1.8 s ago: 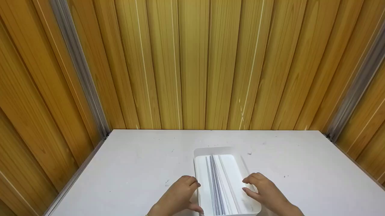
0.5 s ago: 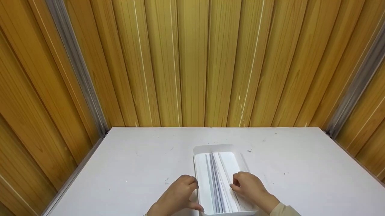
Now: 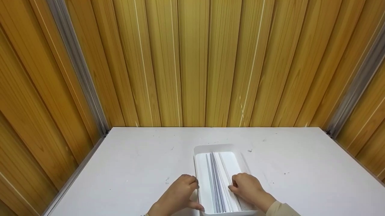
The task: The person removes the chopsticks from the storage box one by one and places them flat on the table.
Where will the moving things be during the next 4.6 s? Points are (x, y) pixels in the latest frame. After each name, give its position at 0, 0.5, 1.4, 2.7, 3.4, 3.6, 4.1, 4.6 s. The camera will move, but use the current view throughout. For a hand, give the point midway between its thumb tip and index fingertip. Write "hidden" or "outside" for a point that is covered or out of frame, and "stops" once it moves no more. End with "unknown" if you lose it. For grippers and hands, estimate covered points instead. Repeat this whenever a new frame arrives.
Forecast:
white chopstick pair: (230, 182) (230, 182) (231, 181) (248, 176) (257, 182) stops
right hand: (236, 191) (235, 192) (237, 190) (254, 183) (262, 186) (262, 188) (262, 191) (262, 192)

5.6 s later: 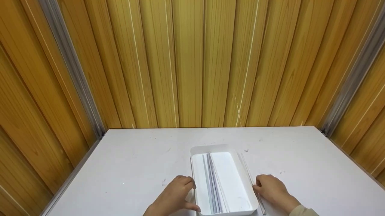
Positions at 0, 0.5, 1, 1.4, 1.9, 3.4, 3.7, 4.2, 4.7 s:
pale pink chopstick pair: (220, 182) (220, 182) (220, 182) (220, 182) (220, 182) (219, 182) (220, 182) (221, 181) (228, 181)
right hand: (259, 191) (257, 186) (255, 181) (250, 178) (242, 180) (226, 193) (225, 193) (227, 192) (231, 189)

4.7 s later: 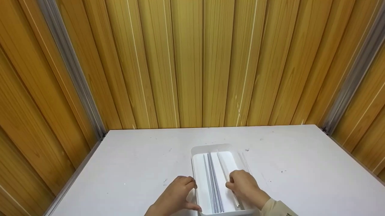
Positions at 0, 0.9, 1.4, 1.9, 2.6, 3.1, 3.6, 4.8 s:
pale pink chopstick pair: (229, 180) (239, 177) (246, 175) (253, 178) (258, 181) stops
right hand: (233, 189) (246, 185) (252, 183) (258, 185) (264, 189) (265, 190) (266, 192) (266, 193)

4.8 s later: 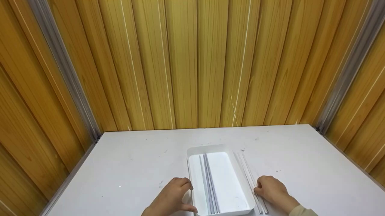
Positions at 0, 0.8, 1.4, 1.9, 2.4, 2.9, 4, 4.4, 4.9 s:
right hand: (261, 193) (261, 191) (260, 186) (255, 181) (245, 178) (233, 183) (223, 191) (221, 193) (219, 195)

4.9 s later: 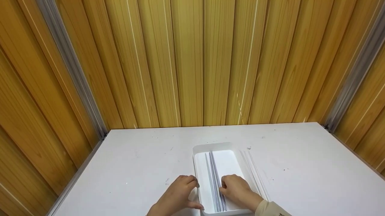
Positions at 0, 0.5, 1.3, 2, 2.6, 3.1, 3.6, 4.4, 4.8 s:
lavender chopstick pair: (218, 181) (219, 181) (221, 181) (223, 179) (227, 179) (232, 177) (237, 174) (246, 173) (251, 172)
right hand: (226, 193) (225, 193) (226, 193) (229, 192) (233, 190) (238, 188) (244, 186) (253, 184) (259, 183)

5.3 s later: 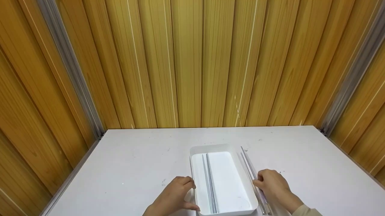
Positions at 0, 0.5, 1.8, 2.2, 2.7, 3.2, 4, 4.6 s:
lavender chopstick pair: (254, 177) (260, 179) (263, 183) stops
right hand: (261, 187) (267, 190) (270, 195) (270, 195) (268, 192) (260, 184) (242, 185) (229, 192)

